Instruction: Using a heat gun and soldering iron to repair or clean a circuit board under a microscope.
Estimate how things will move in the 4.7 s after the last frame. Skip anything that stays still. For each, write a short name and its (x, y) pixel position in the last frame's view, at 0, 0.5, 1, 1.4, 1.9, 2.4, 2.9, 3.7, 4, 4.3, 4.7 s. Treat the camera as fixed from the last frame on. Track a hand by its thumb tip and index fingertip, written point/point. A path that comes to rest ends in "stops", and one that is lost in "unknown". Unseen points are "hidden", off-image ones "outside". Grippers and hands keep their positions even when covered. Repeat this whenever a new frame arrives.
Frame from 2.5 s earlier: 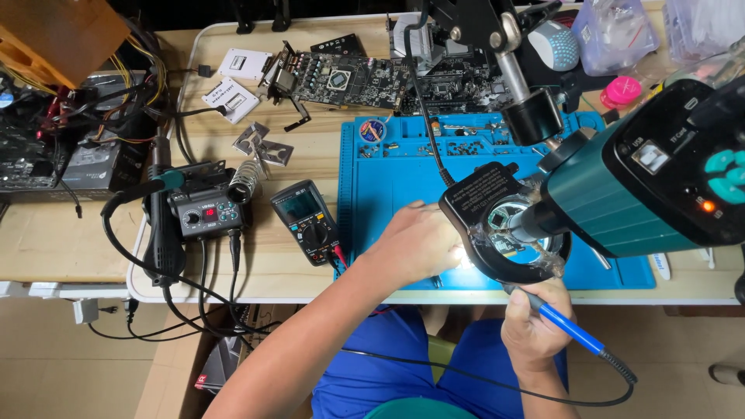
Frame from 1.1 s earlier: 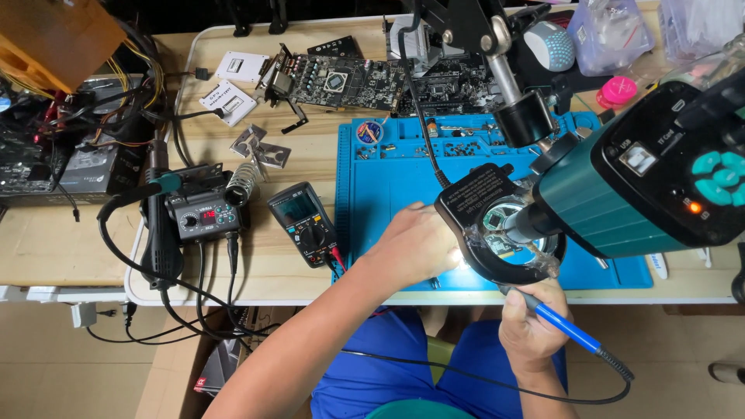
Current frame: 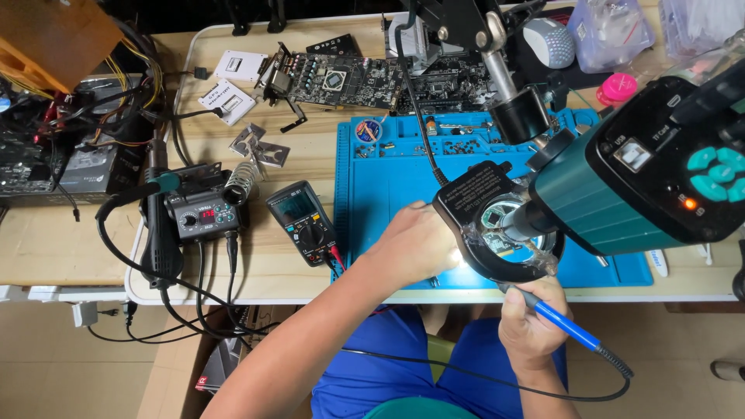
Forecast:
blue-handled soldering iron: (542, 308) (550, 310) (570, 288) (568, 281) (562, 279) stops
right hand: (512, 290)/(516, 287) (520, 291)/(522, 289) (537, 270)/(539, 271) (527, 254)/(532, 250) (529, 252)/(527, 250) (525, 252)/(528, 251) stops

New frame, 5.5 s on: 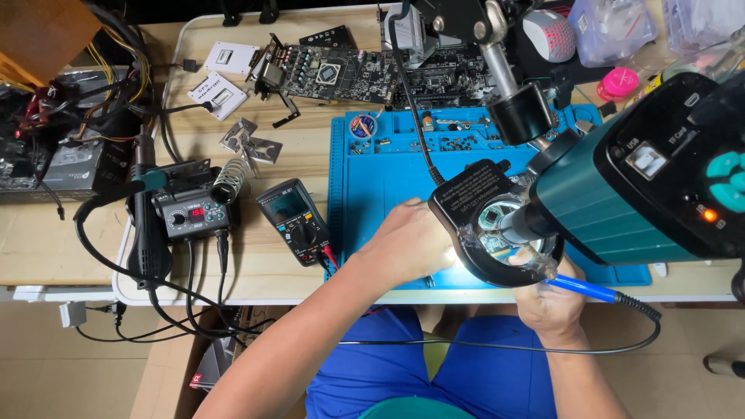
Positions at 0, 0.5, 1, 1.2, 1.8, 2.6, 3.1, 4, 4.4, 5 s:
blue-handled soldering iron: (556, 280) (559, 283) (559, 282) (559, 284) (559, 284) (560, 283) (559, 284) (547, 292) (546, 293) (564, 295)
red and white solder wire spool: hidden hidden hidden hidden hidden hidden hidden (346, 297) (321, 306) (274, 316)
left hand: (446, 241)/(439, 246) (444, 243)/(439, 247) (440, 247)/(440, 246) (440, 248)/(439, 247) (442, 247)/(441, 245) (434, 244)/(431, 250) (392, 250)/(393, 263) (362, 280)/(363, 278) (339, 286)/(340, 282) (291, 291)/(293, 288)
right hand: (515, 248)/(522, 247) (518, 248)/(527, 249) (521, 264)/(522, 257) (521, 265)/(532, 256) (520, 265)/(526, 258) (522, 264)/(524, 259) (523, 265)/(529, 256) (519, 279)/(549, 265) (517, 279)/(542, 266) (528, 284)/(548, 272)

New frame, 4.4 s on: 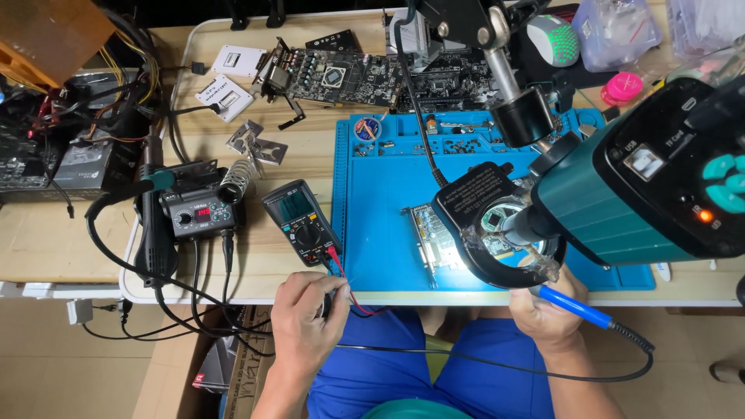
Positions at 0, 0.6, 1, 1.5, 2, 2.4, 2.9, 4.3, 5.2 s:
blue-handled soldering iron: (548, 294) (567, 297) (567, 298) (554, 380) (487, 386) (438, 382) (423, 377) stops
red and white solder wire spool: (325, 305) (279, 314) (269, 293) (258, 269) stops
clear flux syringe: hidden hidden hidden hidden (704, 216) hidden hidden (505, 316) (500, 319)
left hand: (343, 285)/(344, 281) (295, 290)/(297, 287) (272, 254)/(268, 247) (355, 345)/(358, 343) (495, 411)/(478, 409) (444, 403)/(445, 397) (428, 402)/(421, 394) (426, 405)/(418, 396) (436, 411)/(421, 400)
right hand: (520, 280)/(545, 268) (531, 286)/(551, 274) (537, 285)/(549, 276) (531, 367)/(543, 361) (537, 383)/(536, 359) (686, 233)/(686, 211) (692, 233)/(696, 221) (527, 362)/(508, 325) (517, 348)/(505, 313)

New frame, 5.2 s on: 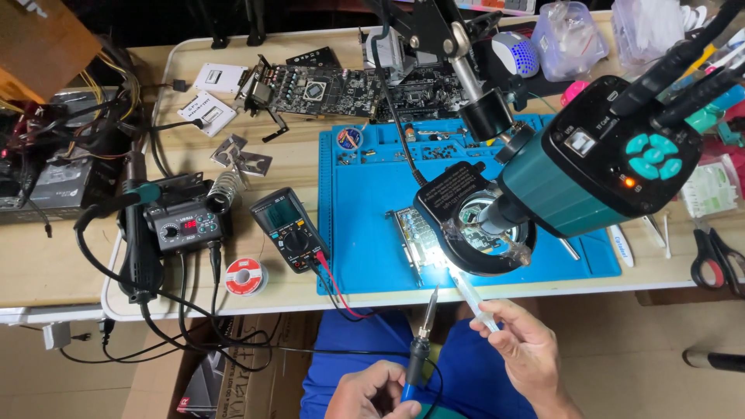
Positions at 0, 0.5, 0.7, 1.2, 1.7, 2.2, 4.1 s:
left hand: (424, 402)/(409, 394) (422, 402)/(408, 393) (422, 402)/(407, 393) (421, 402)/(406, 392) (420, 400)/(408, 391) (421, 400)/(407, 391) outside

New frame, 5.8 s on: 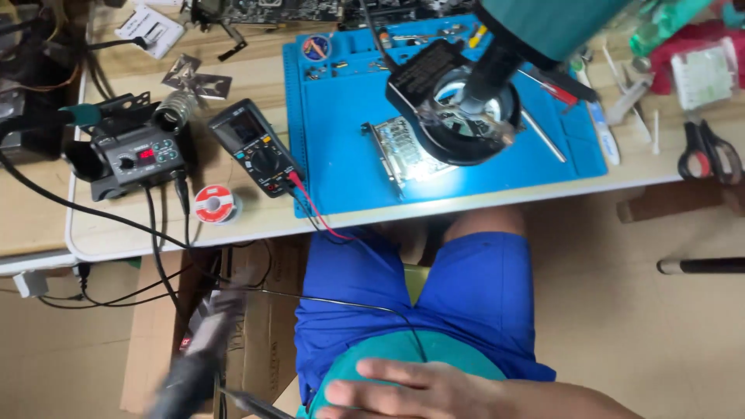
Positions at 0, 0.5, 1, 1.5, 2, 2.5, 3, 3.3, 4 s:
blue-handled soldering iron: (265, 410) (375, 358) (373, 355) (513, 291) (535, 203) (529, 175) (526, 178) (516, 193) (516, 187)
black heat gun: (192, 372) (391, 351) (419, 312) (342, 260) (344, 203) (340, 194) (347, 196) (353, 189) (370, 173)
left hand: (417, 329)/(402, 312) (318, 379)/(328, 372) (363, 323)/(353, 313) (363, 282)/(331, 249) (399, 205)/(369, 178) (406, 186)/(376, 164) (414, 190)/(373, 157) (407, 189)/(380, 162) (419, 179)/(392, 154)
right hand: outside/(316, 416) (385, 381)/(366, 371) (399, 367)/(368, 344) (506, 306)/(505, 285) (513, 193)/(517, 185) (503, 165)/(512, 155) (500, 158)/(513, 147) (501, 193)/(512, 193) (489, 182)/(499, 185)

